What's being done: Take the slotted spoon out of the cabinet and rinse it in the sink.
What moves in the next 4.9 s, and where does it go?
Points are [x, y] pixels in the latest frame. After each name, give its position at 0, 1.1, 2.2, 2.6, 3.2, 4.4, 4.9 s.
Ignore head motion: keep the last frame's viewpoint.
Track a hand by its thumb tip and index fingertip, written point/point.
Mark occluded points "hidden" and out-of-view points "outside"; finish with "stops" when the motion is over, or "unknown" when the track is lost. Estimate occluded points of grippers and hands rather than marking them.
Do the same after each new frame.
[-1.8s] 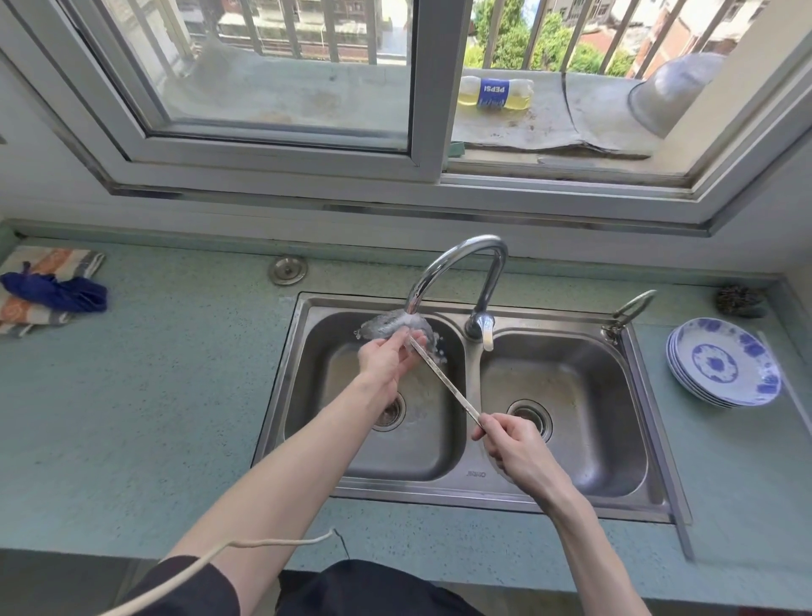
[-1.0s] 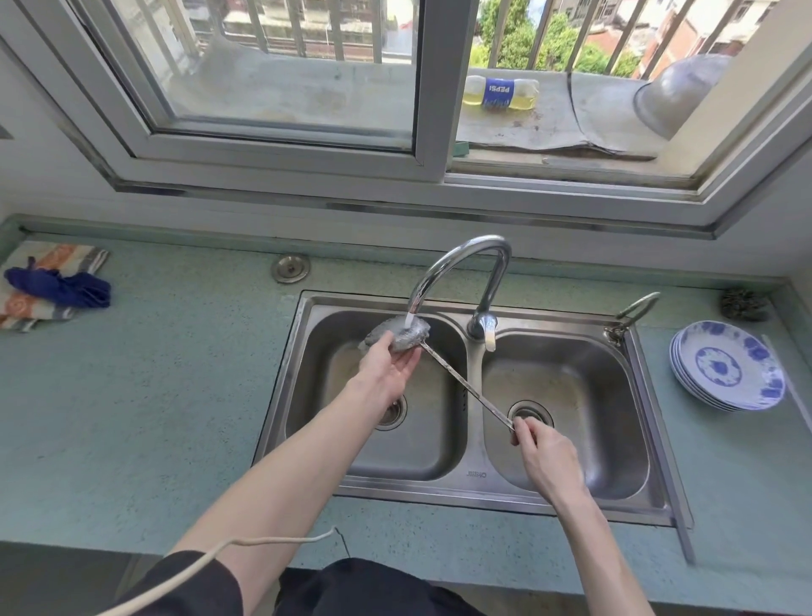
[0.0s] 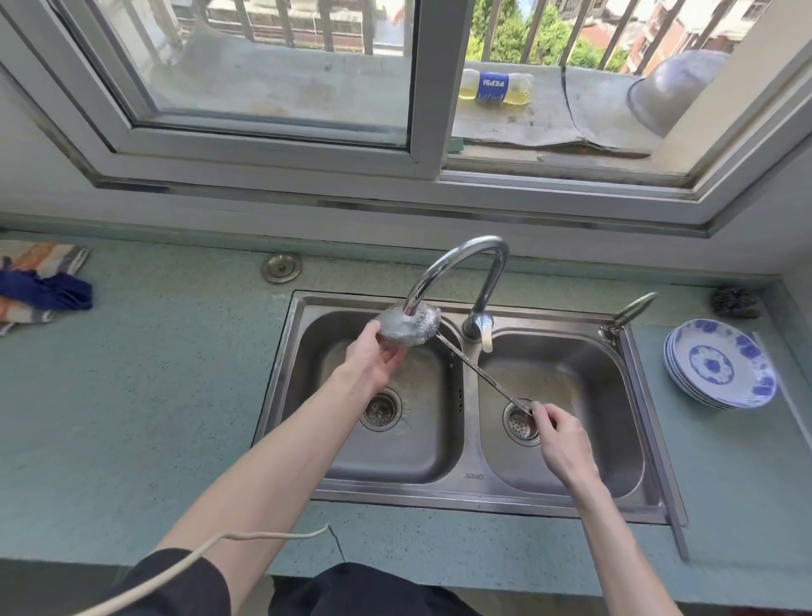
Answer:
metal slotted spoon (spatula-shaped): [454, 351] [369, 306] [310, 306] [339, 328] [423, 341] [415, 373] [403, 370]
left hand: [381, 322]/[389, 326] [391, 318]/[392, 314] [333, 312]/[336, 311] [368, 328]/[359, 333] [429, 341]/[431, 343] [396, 365]/[399, 363] [388, 361]/[386, 361]
right hand: [535, 404]/[528, 426] [445, 344]/[443, 365] [409, 319]/[403, 338] [429, 330]/[439, 359] [494, 372]/[518, 407] [469, 372]/[476, 347] [456, 393]/[459, 393]

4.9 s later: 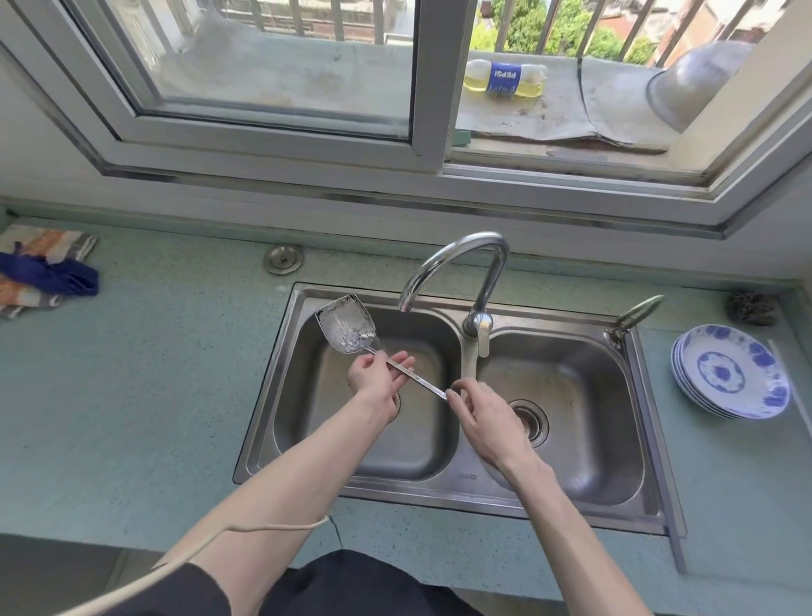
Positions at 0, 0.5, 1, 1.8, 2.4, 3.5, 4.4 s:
metal slotted spoon (spatula-shaped): [397, 366] [393, 385] [319, 385] outside outside hidden hidden
left hand: [383, 357]/[381, 356] [386, 371]/[381, 377] [315, 378]/[321, 376] outside outside unknown
right hand: [450, 392]/[453, 392] [454, 421]/[449, 452] [378, 436]/[388, 465] outside outside unknown

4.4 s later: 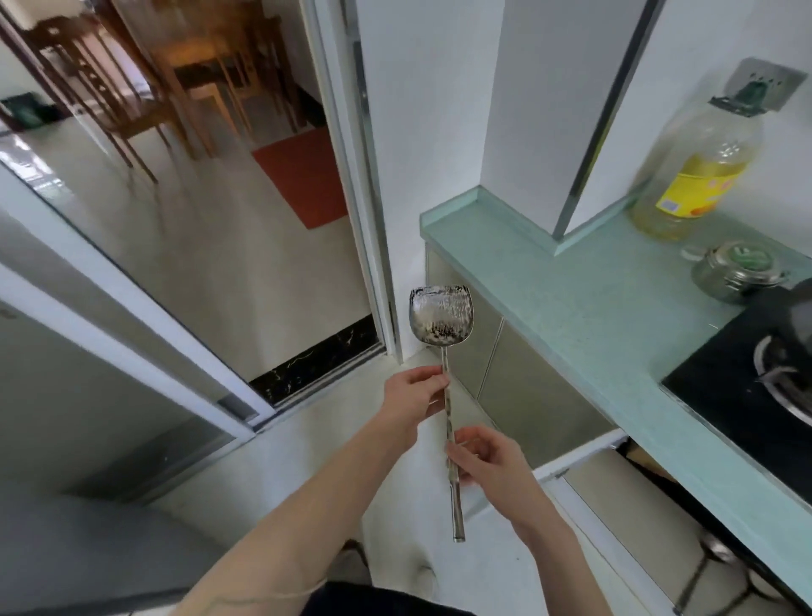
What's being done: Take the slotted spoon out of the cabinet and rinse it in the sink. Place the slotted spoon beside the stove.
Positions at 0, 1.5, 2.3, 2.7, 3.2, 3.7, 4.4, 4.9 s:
metal slotted spoon (spatula-shaped): [447, 387] [650, 307] [651, 321] [657, 315] stops
left hand: [450, 380]/[446, 374] [653, 301]/[656, 296] [645, 320]/[652, 314] [637, 299]/[640, 302] [631, 255]/[634, 249] [600, 279]/[612, 273] [658, 529]/[685, 520] outside
right hand: [449, 447]/[450, 447] [631, 317]/[630, 317] [635, 336]/[635, 337] [644, 326]/[650, 332] [659, 274]/[692, 276] [619, 305]/[661, 327] [653, 607]/outside outside

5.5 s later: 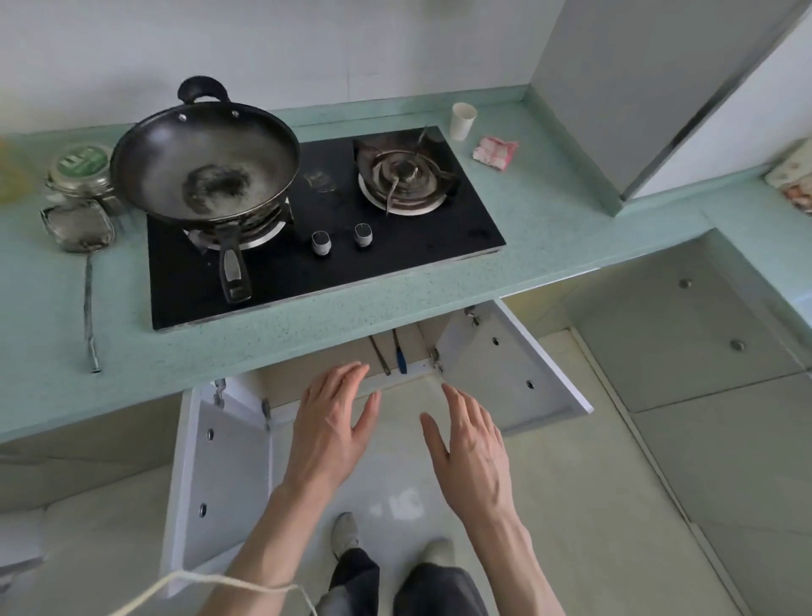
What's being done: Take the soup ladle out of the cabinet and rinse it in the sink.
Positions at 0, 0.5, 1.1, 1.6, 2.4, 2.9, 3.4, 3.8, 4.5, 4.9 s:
steel soup ladle: [378, 352] [378, 352] [378, 352] [372, 345] [360, 401] [399, 409] [516, 386] [705, 430] outside outside
left hand: [374, 393]/[365, 366] [394, 391]/[386, 378] [377, 390]/[369, 382] [363, 379]/[357, 372] [364, 402]/[370, 404] [416, 411]/[418, 413] [527, 400]/[530, 404] [693, 447]/[689, 452] outside outside
right hand: [428, 414]/[447, 388] [431, 395]/[439, 379] [394, 387]/[399, 374] [377, 363]/[385, 359] [381, 413]/[380, 415] [447, 436]/[445, 441] [567, 439]/[557, 458] [754, 520]/[728, 543] outside outside

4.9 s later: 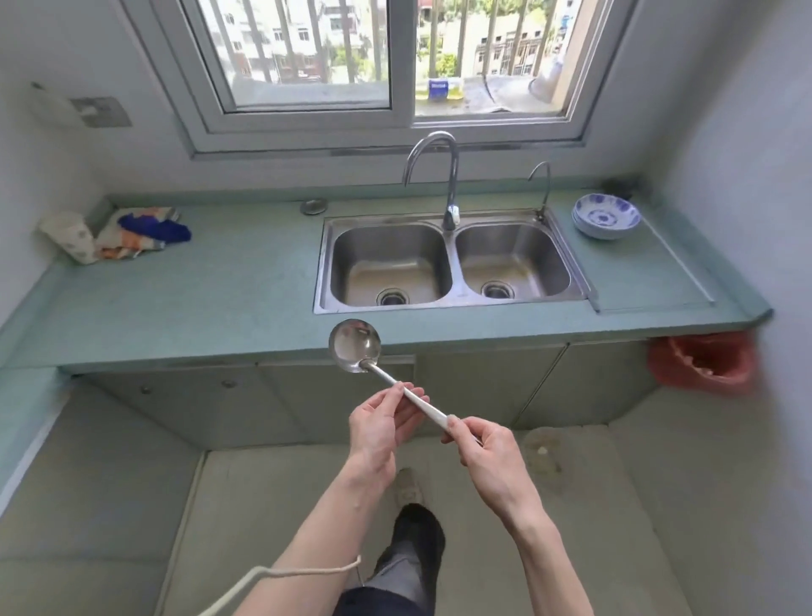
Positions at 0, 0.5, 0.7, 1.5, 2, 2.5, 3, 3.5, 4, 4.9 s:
steel soup ladle: [393, 382] [427, 239] [430, 232] [407, 217] [408, 229] [419, 216] [426, 196] [431, 193] [429, 194] [424, 195]
left hand: [404, 388]/[414, 391] [433, 262]/[435, 266] [436, 256]/[435, 261] [407, 235]/[406, 238] [409, 242]/[407, 246] [421, 231]/[424, 232] [421, 221]/[424, 224] [395, 208]/[406, 221] [395, 211]/[404, 221] [401, 213]/[394, 201]
right hand: [452, 416]/[447, 449] [466, 271]/[462, 290] [463, 262]/[461, 279] [456, 228]/[456, 241] [453, 209]/[450, 225] [447, 203]/[449, 220] [454, 208]/[461, 217] [459, 195]/[470, 215] [459, 194]/[470, 214] [455, 199]/[463, 207]

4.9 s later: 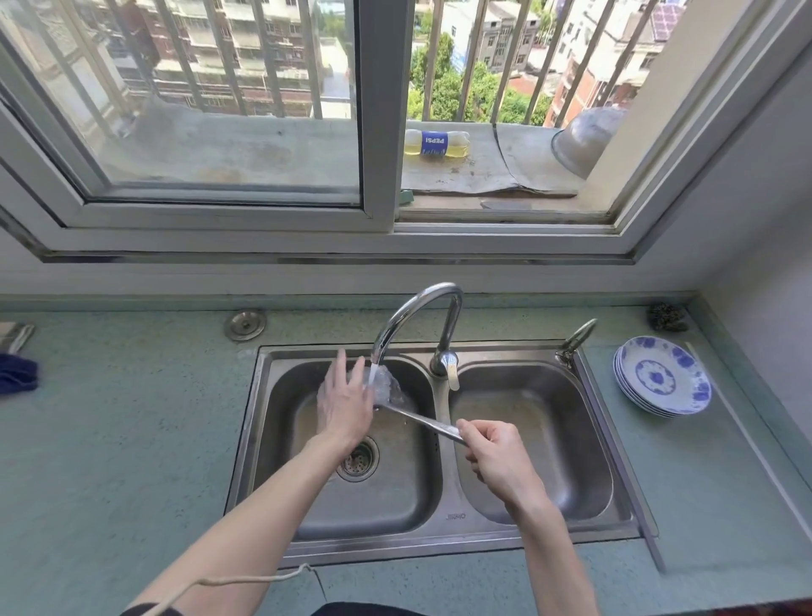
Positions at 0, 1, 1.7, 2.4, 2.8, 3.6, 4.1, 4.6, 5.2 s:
steel soup ladle: [406, 413] [409, 409] [398, 405] [374, 394] [373, 381] [360, 370] [338, 364] [335, 362] [317, 360]
left hand: [368, 384]/[360, 356] [380, 417]/[396, 375] [357, 414]/[362, 363] [370, 405]/[377, 393] [366, 369]/[371, 369] [357, 360]/[359, 363] [383, 376]/[375, 373] [355, 362]/[350, 360] [349, 361]/[343, 360]
right hand: [458, 421]/[471, 451] [451, 418]/[463, 455] [446, 417]/[457, 453] [415, 405]/[422, 438] [418, 397]/[421, 427] [428, 410]/[419, 419] [402, 388]/[391, 398] [401, 383]/[393, 398] [383, 403]/[367, 358]

